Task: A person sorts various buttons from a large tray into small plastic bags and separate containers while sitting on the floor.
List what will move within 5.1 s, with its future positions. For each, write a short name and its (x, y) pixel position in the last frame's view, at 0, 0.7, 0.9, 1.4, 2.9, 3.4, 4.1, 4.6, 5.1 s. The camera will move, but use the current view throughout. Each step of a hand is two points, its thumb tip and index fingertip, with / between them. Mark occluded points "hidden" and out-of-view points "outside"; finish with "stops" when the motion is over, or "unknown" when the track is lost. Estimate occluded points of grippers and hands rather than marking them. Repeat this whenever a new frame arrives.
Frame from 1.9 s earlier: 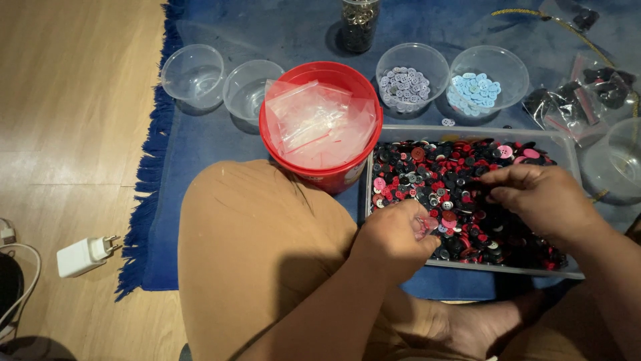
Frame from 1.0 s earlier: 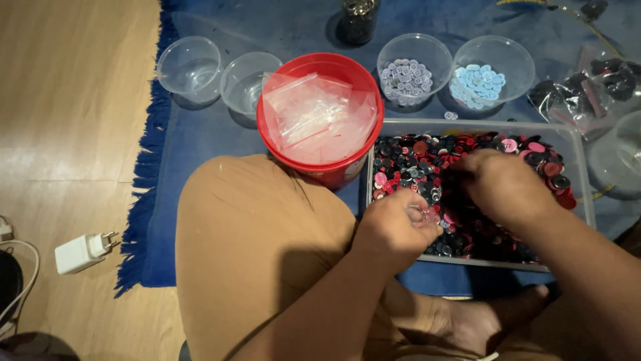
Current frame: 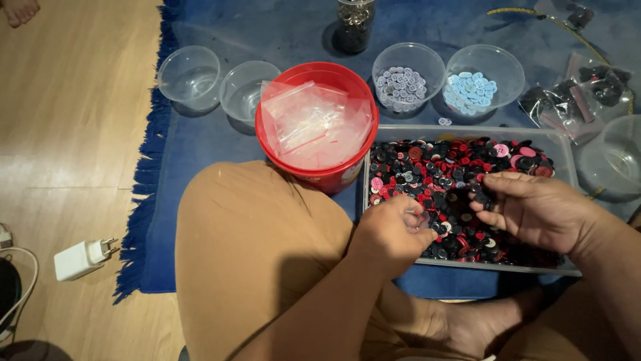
right hand: (493, 180)/(485, 182) (436, 217)/(422, 213) (438, 233)/(418, 227) (478, 181)/(476, 177) (434, 228)/(422, 229) (449, 198)/(442, 195) (505, 191)/(498, 181) (449, 207)/(443, 203) (488, 191)/(471, 191)

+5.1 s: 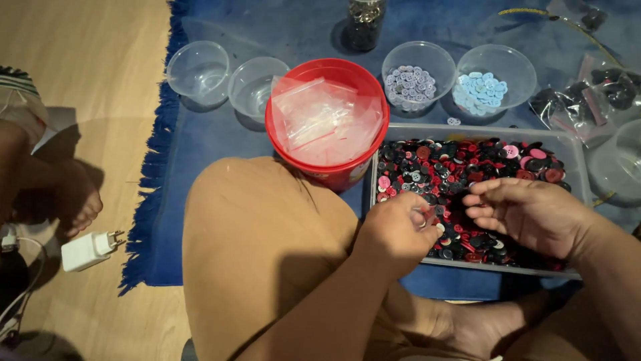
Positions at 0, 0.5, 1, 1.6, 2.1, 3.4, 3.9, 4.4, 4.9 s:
right hand: (495, 191)/(477, 191) (481, 196)/(483, 186) (463, 208)/(453, 190) (499, 194)/(486, 187) (456, 203)/(442, 201) (487, 182)/(476, 182) (501, 191)/(484, 180) (495, 207)/(481, 193) (441, 228)/(428, 224)

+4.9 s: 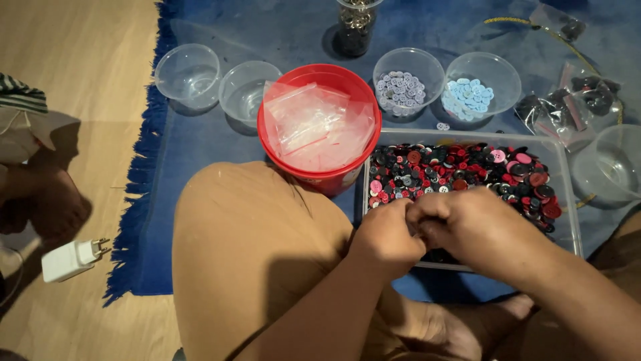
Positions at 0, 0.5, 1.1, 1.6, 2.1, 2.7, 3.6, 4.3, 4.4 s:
left hand: (427, 239)/(414, 227) (426, 243)/(418, 227) (427, 243)/(421, 225) (427, 243)/(418, 227) (427, 249)/(422, 228) stops
right hand: (431, 231)/(419, 227) (459, 210)/(452, 208) (484, 193)/(482, 190) (443, 207)/(436, 208) (432, 236)/(425, 223) (518, 186)/(515, 189) (433, 227)/(430, 227) (480, 190)/(459, 193) (482, 195)/(458, 192)

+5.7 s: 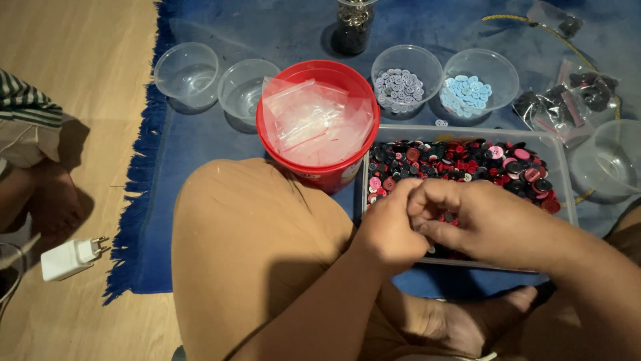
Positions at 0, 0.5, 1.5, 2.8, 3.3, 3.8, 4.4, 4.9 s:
small clear zip bag with dark buttons: hidden (443, 205) (435, 204) (482, 170) (563, 111) stops
left hand: (423, 236)/(426, 195) (433, 234)/(434, 205) (423, 209)/(423, 195) (426, 234)/(410, 194) (416, 236)/(417, 214) (352, 133)/(360, 117) (322, 123)/(320, 126) (312, 71)/(308, 80)
right hand: (435, 233)/(422, 227) (458, 179)/(453, 171) (458, 204)/(447, 200) (514, 166)/(511, 163) (480, 219)/(470, 205) (453, 238)/(443, 221) stops

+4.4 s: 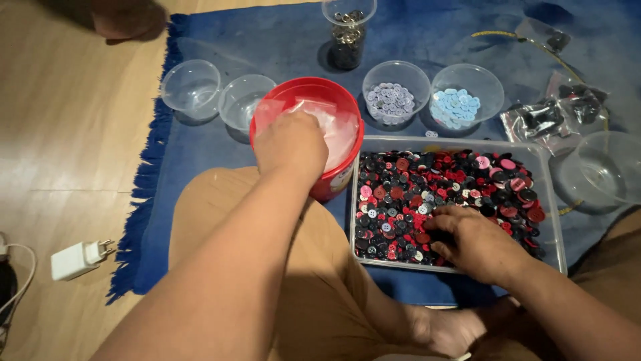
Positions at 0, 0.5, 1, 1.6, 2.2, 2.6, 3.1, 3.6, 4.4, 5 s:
small clear zip bag: hidden (314, 96) (318, 97) (400, 234) (416, 238) (410, 231) (408, 234) (407, 236) (403, 245) (402, 242)
left hand: (312, 134)/(310, 137) (299, 87)/(296, 95) (308, 93)/(311, 74) (386, 227)/(392, 208) (429, 253)/(418, 253) (408, 248)/(407, 255) (402, 247)/(393, 249) (405, 246)/(395, 225) (408, 257)/(401, 237) (407, 257)/(406, 231)
right hand: (436, 246)/(427, 230) (437, 246)/(429, 230) (437, 224)/(425, 207) (420, 237)/(406, 229) (432, 236)/(421, 238) (424, 240)/(415, 221) (424, 254)/(422, 250) (430, 259)/(430, 258) (418, 264)/(411, 259) (422, 258)/(411, 247)

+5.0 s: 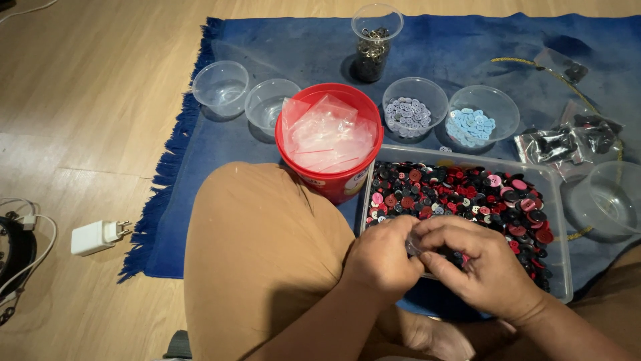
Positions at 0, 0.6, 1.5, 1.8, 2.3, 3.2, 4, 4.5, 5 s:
small clear zip bag: (413, 246) (405, 232) (412, 241) stops
left hand: (416, 260)/(417, 235) (417, 250)/(408, 215) (420, 262)/(412, 229) (420, 260)/(412, 227) (421, 255)/(412, 227) (419, 259)/(410, 227) (419, 261)/(412, 229) (418, 261)/(413, 230) (418, 255)/(410, 224)
right hand: (432, 262)/(422, 251) (412, 253)/(393, 232) (444, 251)/(434, 233) (443, 244)/(430, 230) (430, 250)/(422, 244) (453, 227)/(454, 221) (448, 231)/(441, 219) (453, 227)/(447, 221) (450, 219)/(444, 213)

